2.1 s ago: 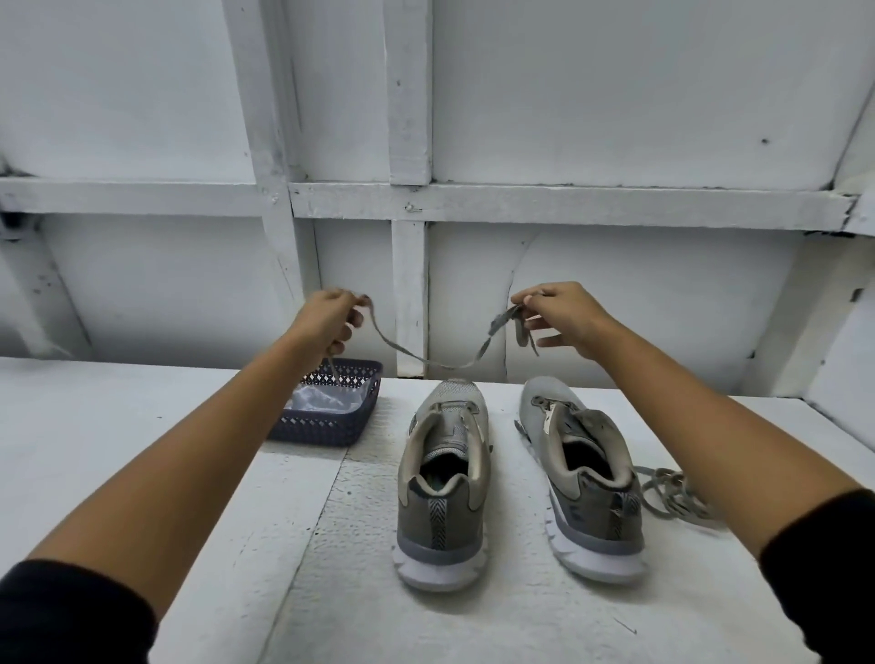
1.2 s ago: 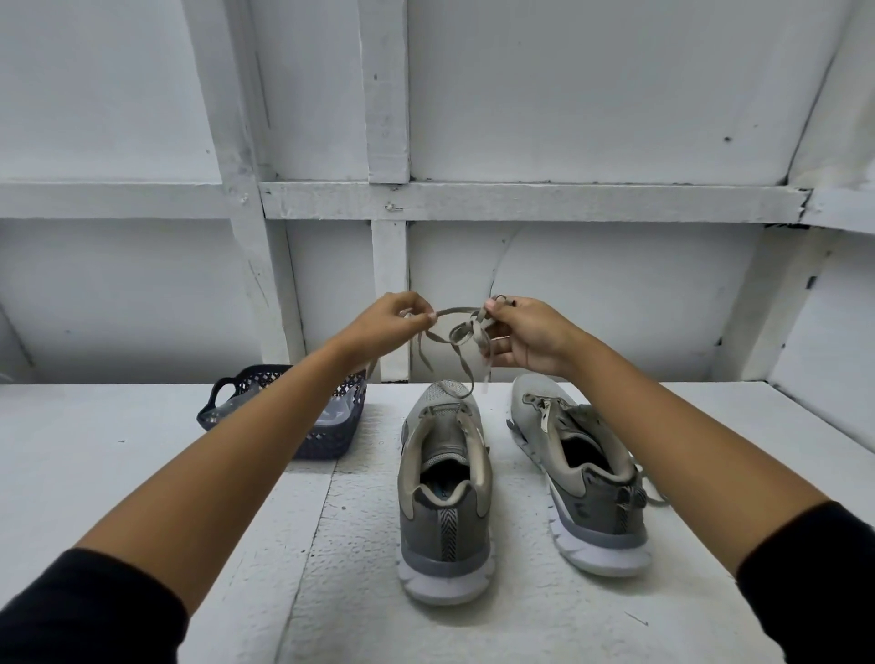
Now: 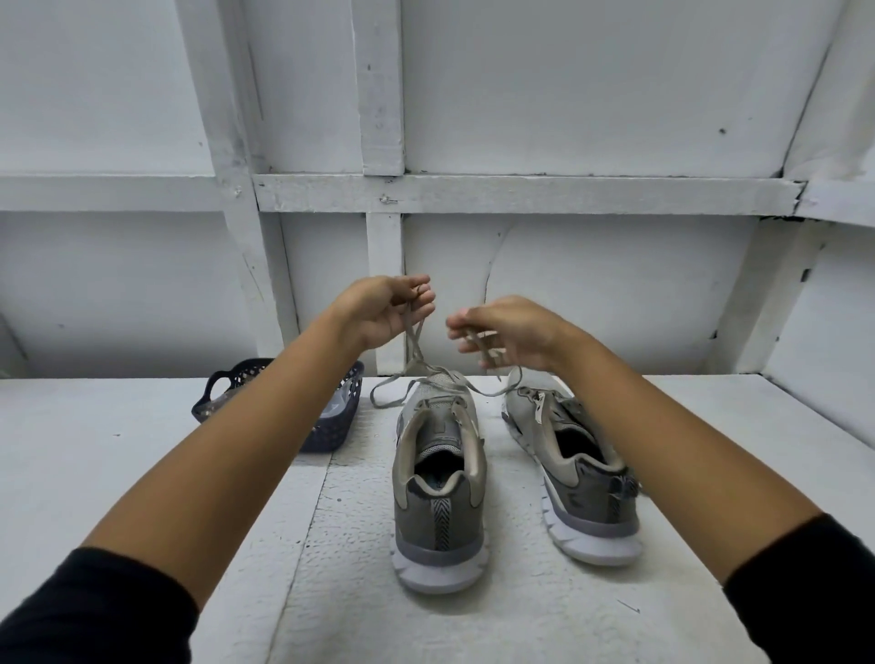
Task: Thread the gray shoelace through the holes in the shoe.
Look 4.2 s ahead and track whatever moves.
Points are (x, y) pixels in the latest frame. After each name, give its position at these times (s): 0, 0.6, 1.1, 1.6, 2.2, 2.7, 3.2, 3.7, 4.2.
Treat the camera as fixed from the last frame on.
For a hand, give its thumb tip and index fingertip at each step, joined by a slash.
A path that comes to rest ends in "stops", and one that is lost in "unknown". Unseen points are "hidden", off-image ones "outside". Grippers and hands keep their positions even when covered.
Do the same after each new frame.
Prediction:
left hand: (414, 297)/(430, 283) (399, 308)/(404, 323) (398, 349)/(400, 354) (395, 388)/(400, 386) (412, 391)/(415, 388) (407, 394)/(410, 392) (412, 392)/(413, 390) (417, 395)/(420, 395) (418, 397)/(404, 422)
right hand: (455, 317)/(448, 330) (411, 356)/(416, 366) (435, 360)/(424, 363) (470, 387)/(466, 365) (463, 395)/(467, 403) (480, 414)/(478, 417) (476, 390)/(471, 388) (475, 391)/(471, 386) (469, 399)/(468, 397)

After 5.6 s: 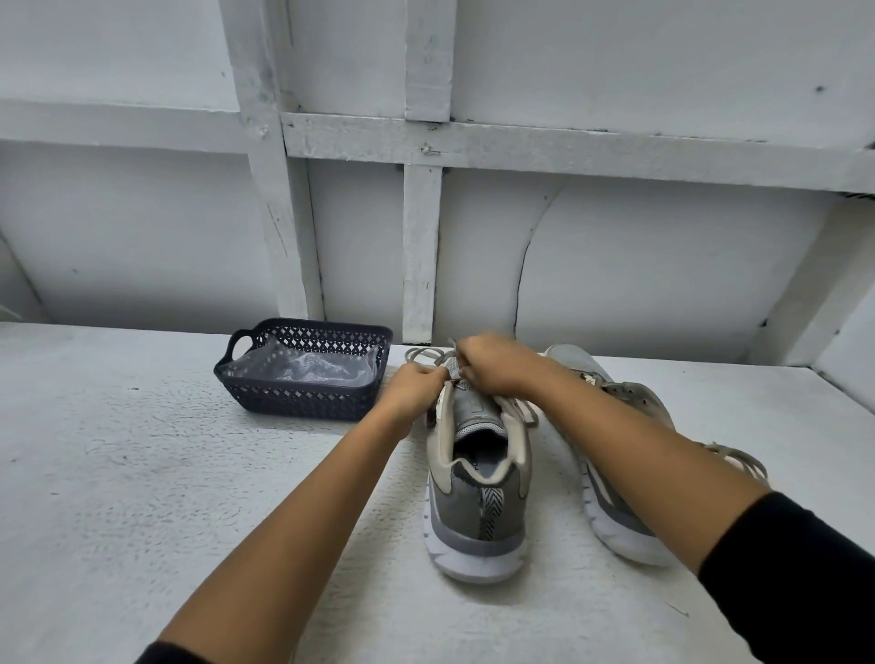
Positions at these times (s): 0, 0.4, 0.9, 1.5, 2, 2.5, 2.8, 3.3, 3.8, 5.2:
gray shoelace: (435, 356) (434, 356) (456, 362) (484, 309) (494, 307) (498, 311) (499, 311) (496, 318) (497, 308) (489, 371)
gray sneaker: (477, 463) (477, 464) (480, 467) (479, 467) (484, 469) (484, 469) (484, 469) (484, 469) (488, 470) (487, 477)
left hand: (441, 375)/(433, 384) (440, 378)/(435, 390) (464, 378)/(455, 402) (477, 382)/(461, 402) (492, 224)/(504, 222) (515, 232)/(523, 232) (512, 235)/(522, 245) (505, 242)/(509, 247) (524, 394)/(466, 355) (508, 395)/(500, 395)
right hand: (467, 362)/(467, 364) (463, 375)/(455, 377) (478, 327)/(477, 332) (491, 187)/(484, 199) (511, 200)/(504, 212) (506, 210)/(499, 208) (515, 219)/(503, 192) (504, 226)/(497, 225) (504, 202)/(496, 199) (472, 341)/(471, 355)

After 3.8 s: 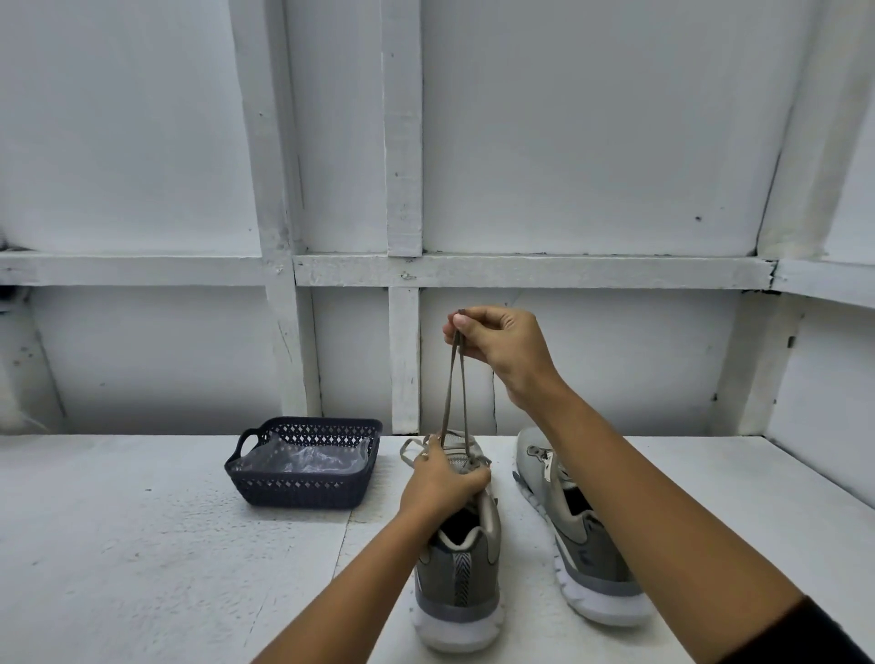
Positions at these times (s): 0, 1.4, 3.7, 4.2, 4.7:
gray shoelace: (457, 397) (464, 452) hidden (448, 464) (468, 465)
gray sneaker: (459, 537) (456, 539) (450, 535) stops
left hand: (493, 470)/(445, 439) (479, 471)/(472, 471) (432, 461)/(440, 459) (432, 473)/(428, 484) (439, 478)/(434, 485)
right hand: (456, 319)/(449, 318) (448, 426)/(448, 438) unknown

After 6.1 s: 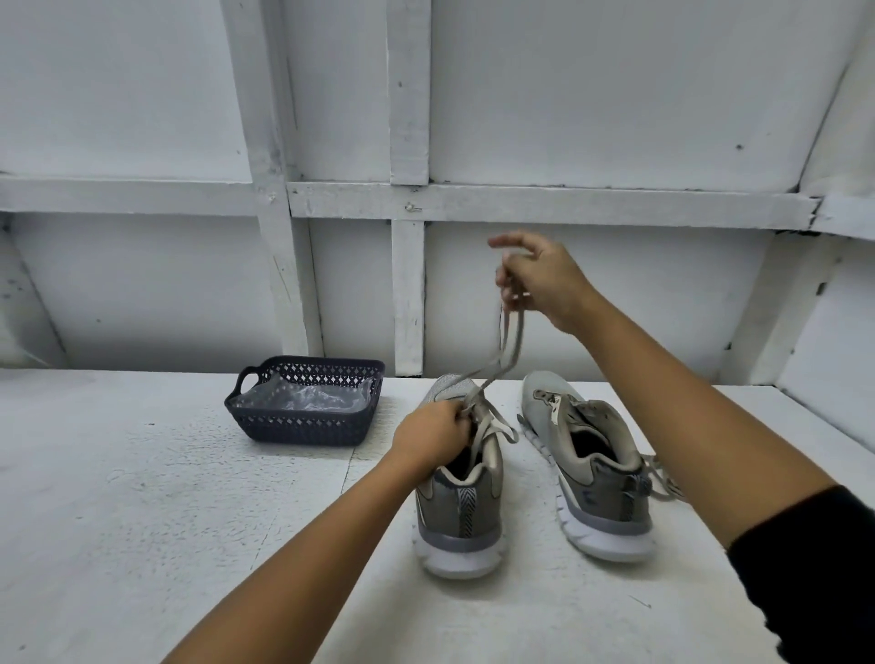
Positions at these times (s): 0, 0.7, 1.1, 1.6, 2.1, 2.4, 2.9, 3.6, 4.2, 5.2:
gray shoelace: (503, 359) (473, 379) (457, 395) (464, 326) (453, 335) (446, 379) (440, 404) (457, 377) (458, 443) (468, 453)
left hand: (460, 412)/(463, 417) (468, 341)/(479, 338) (475, 428)/(464, 400) (448, 402)/(448, 444) (454, 351)/(453, 331) (444, 341)/(448, 332) (468, 385)/(437, 364) (490, 415)/(460, 453) (441, 358)/(450, 359) (454, 377)/(452, 377)
right hand: (508, 258)/(489, 245) (442, 390)/(445, 394) (457, 359)/(446, 372) (440, 246)/(425, 261) (411, 269)/(396, 279) (461, 325)/(440, 306) (445, 366)/(451, 386) (424, 319)/(414, 331) (440, 424)/(433, 435) (451, 421)/(434, 433)

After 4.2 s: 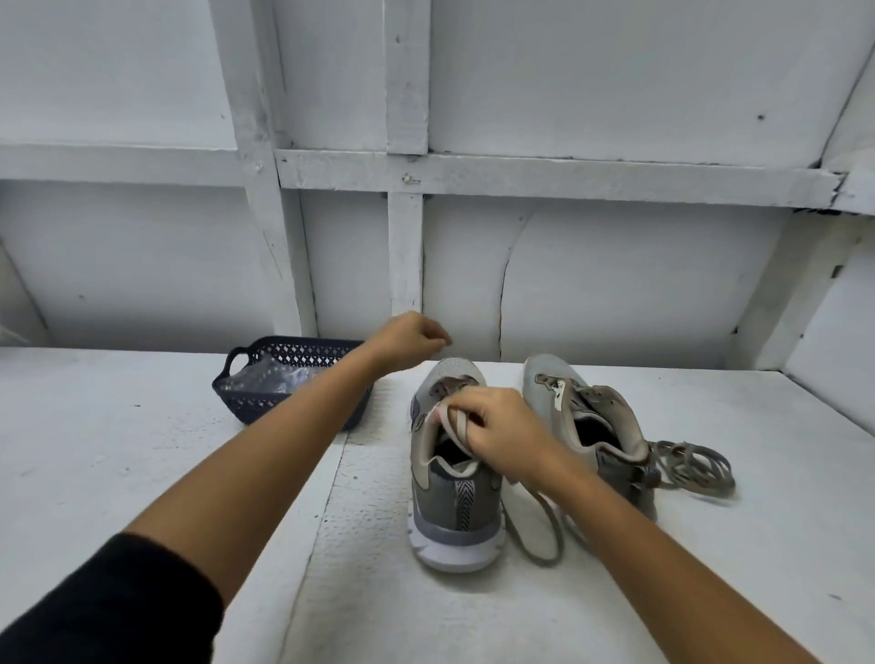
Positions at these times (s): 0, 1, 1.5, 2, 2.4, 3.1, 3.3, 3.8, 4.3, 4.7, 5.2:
gray shoelace: (457, 429) (467, 439) (476, 445) (473, 452) (471, 438) (476, 448) (487, 422) (458, 307) (462, 327) (477, 381) (466, 376)
left hand: (440, 340)/(449, 341) (453, 359)/(451, 360) (468, 372)/(457, 376) (462, 377)/(466, 379) (459, 354)/(459, 362) (454, 344)/(454, 350) (441, 334)/(447, 345) (457, 282)/(484, 324) (359, 473)/(364, 477) (441, 299)/(449, 335) (401, 303)/(399, 313)
right hand: (438, 409)/(430, 420) (450, 406)/(432, 419) (439, 409)/(441, 441) (434, 420)/(426, 447) (456, 402)/(437, 414) (436, 427)/(435, 453) (443, 390)/(433, 405) (441, 222)/(427, 238) (500, 240)/(474, 238) (452, 266)/(447, 261) (420, 288)/(413, 284)

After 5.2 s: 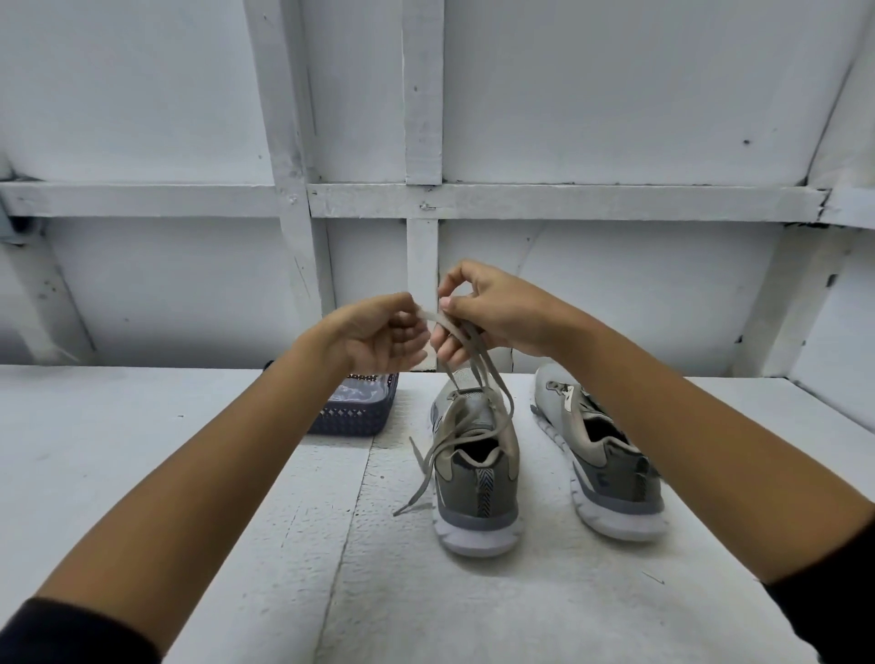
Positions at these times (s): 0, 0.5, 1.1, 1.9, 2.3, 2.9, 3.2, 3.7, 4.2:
gray shoelace: (483, 376) (362, 336) (452, 383) (458, 424) (455, 426) (452, 436) stops
left hand: (423, 314)/(422, 322) (353, 233)/(372, 224) (446, 225)/(462, 238) (493, 350)/(490, 364) (468, 391)/(473, 394) (473, 375)/(480, 375) (478, 383)/(475, 385) (478, 397)/(481, 399) (475, 394)/(472, 404)
right hand: (442, 298)/(436, 295) (368, 450)/(353, 458) (451, 335)/(446, 358) (491, 347)/(486, 352) (513, 354)/(507, 361) (504, 388)/(505, 382) (496, 388)/(502, 384) (492, 396)/(495, 395) (474, 388)/(472, 388)

